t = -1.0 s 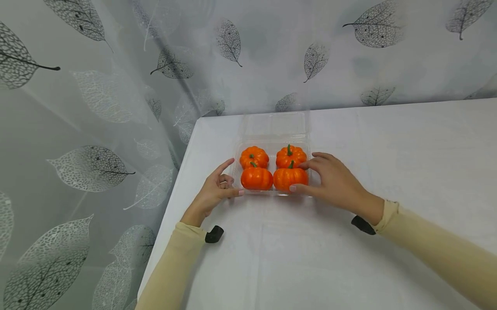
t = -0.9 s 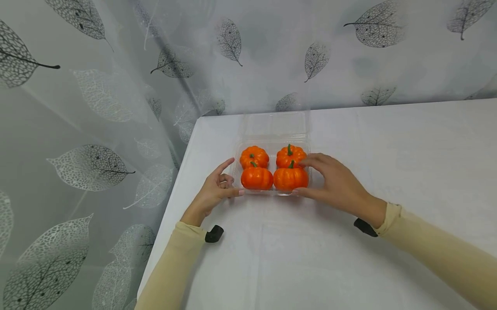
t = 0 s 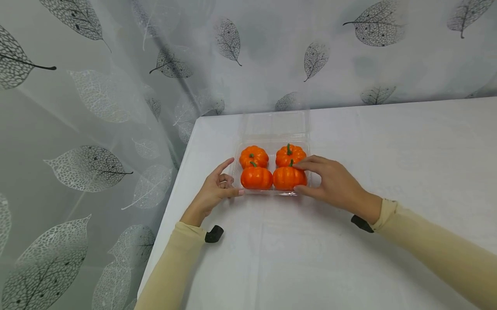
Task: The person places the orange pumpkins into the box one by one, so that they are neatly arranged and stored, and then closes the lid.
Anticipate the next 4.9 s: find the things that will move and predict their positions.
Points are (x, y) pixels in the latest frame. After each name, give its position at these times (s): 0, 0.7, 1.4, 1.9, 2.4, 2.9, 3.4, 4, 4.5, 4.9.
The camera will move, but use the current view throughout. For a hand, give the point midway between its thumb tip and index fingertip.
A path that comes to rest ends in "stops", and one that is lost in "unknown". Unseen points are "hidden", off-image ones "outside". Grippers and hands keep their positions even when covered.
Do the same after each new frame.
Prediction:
clear plastic clamshell box: (273, 160) (274, 162) (274, 160) (274, 160) (274, 160) (274, 160) (274, 160) (274, 160) (274, 150) (272, 148)
left hand: (241, 174) (241, 176) (233, 162) (214, 121) (199, 99) (205, 114) (214, 122) (218, 118) (216, 111) (213, 106)
right hand: (296, 179) (296, 181) (299, 173) (300, 137) (326, 89) (338, 99) (332, 115) (328, 113) (330, 104) (331, 98)

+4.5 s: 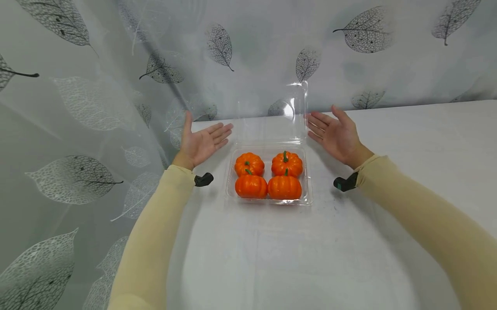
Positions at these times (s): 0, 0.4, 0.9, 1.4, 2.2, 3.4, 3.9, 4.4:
clear plastic clamshell box: (269, 157) (268, 155) (267, 164) (267, 172) stops
left hand: (209, 118) (206, 113) (212, 128) (219, 158) (223, 187) (229, 193) stops
right hand: (323, 109) (324, 103) (317, 125) (311, 150) (313, 180) (310, 206) stops

